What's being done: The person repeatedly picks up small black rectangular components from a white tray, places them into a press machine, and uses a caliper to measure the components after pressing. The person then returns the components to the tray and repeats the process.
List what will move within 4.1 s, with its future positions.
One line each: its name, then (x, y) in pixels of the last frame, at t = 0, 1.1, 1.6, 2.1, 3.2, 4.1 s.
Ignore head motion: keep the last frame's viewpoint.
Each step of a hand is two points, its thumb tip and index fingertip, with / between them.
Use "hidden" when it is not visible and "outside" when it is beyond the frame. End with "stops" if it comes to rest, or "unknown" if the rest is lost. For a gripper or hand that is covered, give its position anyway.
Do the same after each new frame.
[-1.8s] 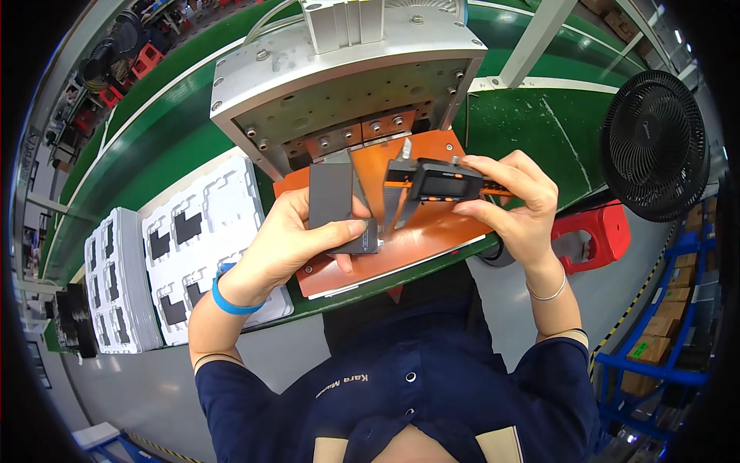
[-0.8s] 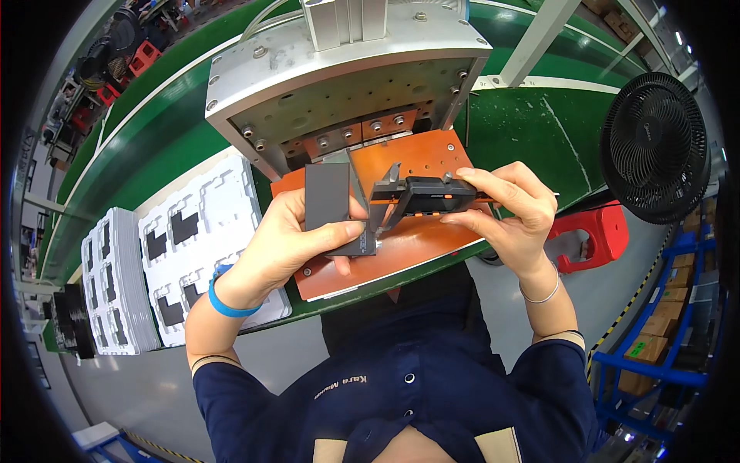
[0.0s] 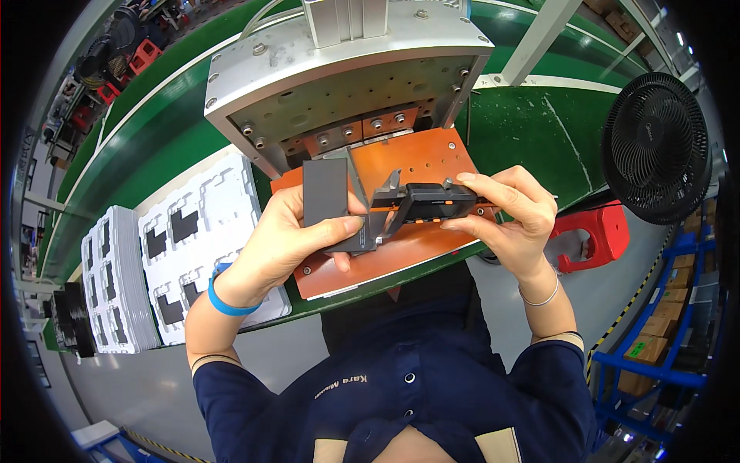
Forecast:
digital caliper: (434, 200) (479, 196) (520, 132) (506, 140) (492, 132) (492, 132)
black L-shaped component: (331, 208) (324, 217) (224, 204) stops
black L-shaped component: (184, 225) (184, 225) (184, 225) (185, 225) (425, 212) (390, 205)
left hand: (355, 222)/(360, 212) (348, 230)/(352, 221) (217, 213)/(215, 188) (196, 209)/(194, 205) (410, 180)/(405, 176) (257, 272)/(245, 274)
right hand: (444, 223)/(459, 174) (483, 219)/(502, 169) (523, 148)/(531, 139) (510, 152)/(519, 141) (444, 219)/(452, 186) (397, 182)/(383, 174)

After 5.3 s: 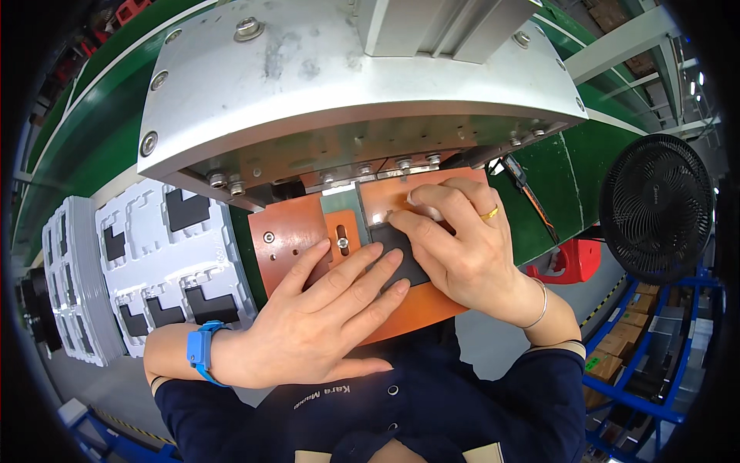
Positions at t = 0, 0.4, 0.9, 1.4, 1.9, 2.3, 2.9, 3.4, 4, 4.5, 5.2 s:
digital caliper: (516, 174) (516, 174) (516, 174) (516, 174) (516, 174) (516, 174) (516, 174) (516, 174) (516, 174) (516, 174) (539, 168)
black L-shaped component: (399, 251) (402, 259) (406, 257) (393, 218) (401, 233) (402, 247) (399, 242) (400, 240) (416, 221) (422, 327) (358, 254)
left hand: (385, 368)/(396, 289) (385, 365)/(396, 289) (381, 377)/(390, 285) (378, 360)/(379, 255) (383, 365)/(381, 262) (381, 365)/(383, 267) (384, 358)/(379, 267) (386, 356)/(377, 268) (373, 322)/(386, 250) (412, 349)/(421, 317) (394, 267)/(391, 247)
right hand: (416, 233)/(401, 213) (412, 238)/(386, 220) (430, 288)/(425, 251) (419, 252)/(415, 218) (421, 261)/(418, 229) (420, 264)/(419, 235) (419, 260)/(422, 235) (418, 259)/(426, 235) (436, 244)/(439, 223) (479, 283)/(484, 270) (544, 211)/(557, 176)

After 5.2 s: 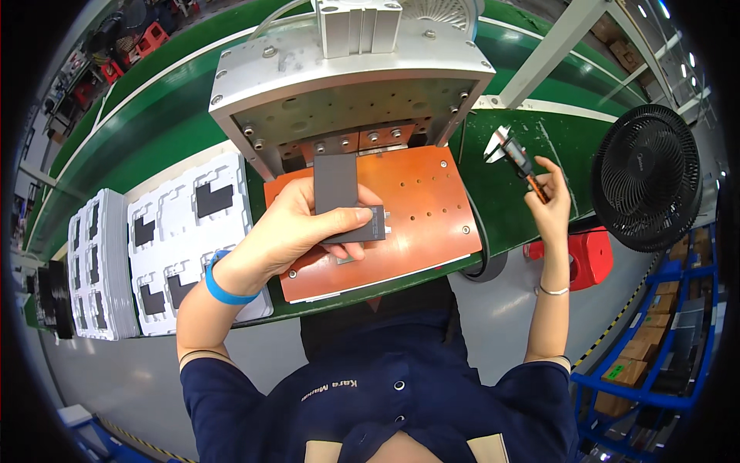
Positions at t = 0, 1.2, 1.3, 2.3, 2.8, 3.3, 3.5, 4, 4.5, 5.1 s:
digital caliper: (517, 156) (433, 195) (433, 197) (430, 210) (525, 185) (505, 151) (503, 153) (499, 151) (499, 164) (483, 146)
black L-shaped component: (341, 203) (340, 206) (340, 207) (338, 206) (282, 220) (172, 218) stops
black L-shaped component: (180, 291) (180, 291) (180, 291) (180, 291) (180, 291) (180, 291) (180, 291) (191, 293) (319, 275) (381, 216)
left hand: (368, 211)/(372, 207) (360, 225)/(363, 215) (360, 225)/(363, 216) (358, 222)/(361, 213) (317, 229)/(331, 212) (169, 228)/(169, 202) (179, 241)/(178, 215) (200, 267)/(192, 273) (345, 215)/(312, 227) (341, 271)/(342, 242)
right hand: (527, 194)/(534, 160) (446, 219)/(460, 173) (445, 221)/(459, 175) (443, 233)/(456, 189) (522, 216)/(538, 179) (506, 164)/(516, 154) (504, 165)/(516, 155) (509, 164)/(520, 148) (507, 176)/(518, 153) (403, 237)/(400, 207)

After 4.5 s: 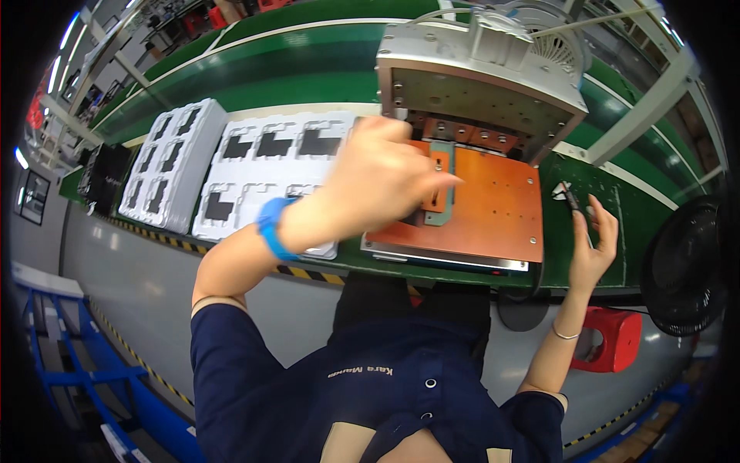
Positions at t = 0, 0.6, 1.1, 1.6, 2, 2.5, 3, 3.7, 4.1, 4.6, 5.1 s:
digital caliper: (572, 201) (568, 181) stops
black L-shaped component: (414, 215) (477, 192) (469, 189) (468, 187) (469, 185) (473, 182) (472, 163) (470, 184) (470, 182) (467, 175) (467, 175)
left hand: (445, 185)/(412, 186) (421, 234)/(434, 206) (432, 292)/(460, 226) (432, 292)/(459, 228) (430, 291)/(456, 229) (428, 296)/(454, 227) (426, 273)/(451, 203) (432, 276)/(451, 213) (431, 276)/(451, 213) (435, 274)/(458, 211) (438, 269)/(458, 210)
right hand: (576, 214)/(590, 196) (480, 228)/(486, 201) (480, 200)/(470, 183) (485, 201)/(481, 185) (482, 198)/(474, 174) (485, 200)/(486, 166) (479, 207)/(482, 183) (479, 215)/(486, 195) (479, 212)/(487, 192) stops

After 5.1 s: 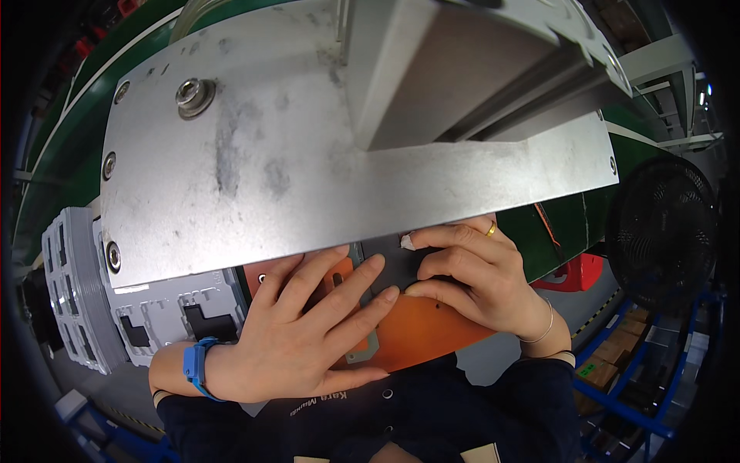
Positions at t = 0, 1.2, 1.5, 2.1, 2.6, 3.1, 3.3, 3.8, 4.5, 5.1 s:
digital caliper: (541, 215) (541, 215) (524, 184) (535, 268) (487, 301) (486, 307) (485, 309) (478, 318) (476, 317) (569, 195)
black L-shaped component: (391, 262) (419, 392) (377, 295) (355, 295) (359, 298) (358, 298) (358, 299) (356, 298) (357, 297) (143, 326)
left hand: (383, 377)/(387, 299) (404, 390)/(427, 347) (390, 329)/(388, 253) (379, 314)/(372, 271) (383, 316)/(379, 273) (380, 317)/(377, 276) (382, 317)/(378, 273) (379, 318)/(375, 274) (378, 315)/(375, 275) (152, 322)/(148, 302)
right hand: (417, 291)/(428, 270) (470, 355)/(474, 356) (536, 212)/(542, 192) (520, 281)/(558, 242) (483, 304)/(521, 269) (479, 306)/(519, 277) (479, 306)/(519, 277) (474, 314)/(511, 285) (474, 313)/(511, 284) (564, 210)/(575, 188)

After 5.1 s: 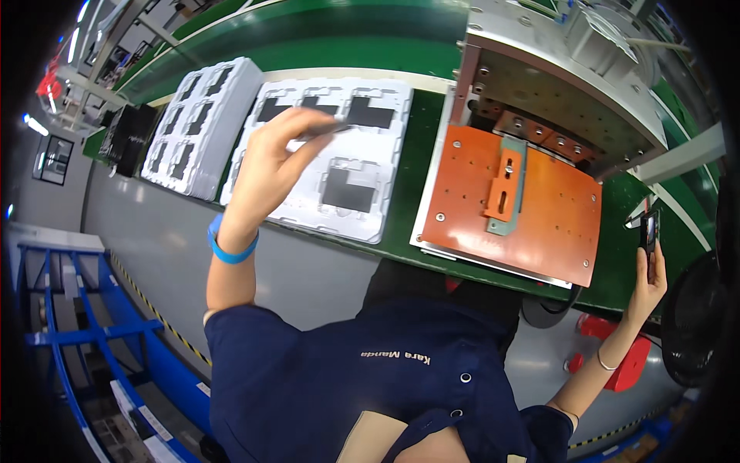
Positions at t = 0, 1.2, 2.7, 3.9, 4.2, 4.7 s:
digital caliper: (649, 229) (619, 223) stops
black L-shaped component: (324, 127) (293, 181) stops
black L-shaped component: (347, 190) (347, 190) (533, 217) (528, 224) stops
black L-shaped component: hidden (257, 177) (354, 141) stops
left hand: (323, 139)/(335, 121) (271, 152)/(262, 159) (485, 299)/(529, 238) (481, 302)/(514, 244) stops
right hand: (641, 251)/(653, 236) (411, 259)/(406, 250) (541, 218)/(549, 211) (547, 212)/(549, 191) (541, 220)/(542, 200) (542, 213)/(534, 183)

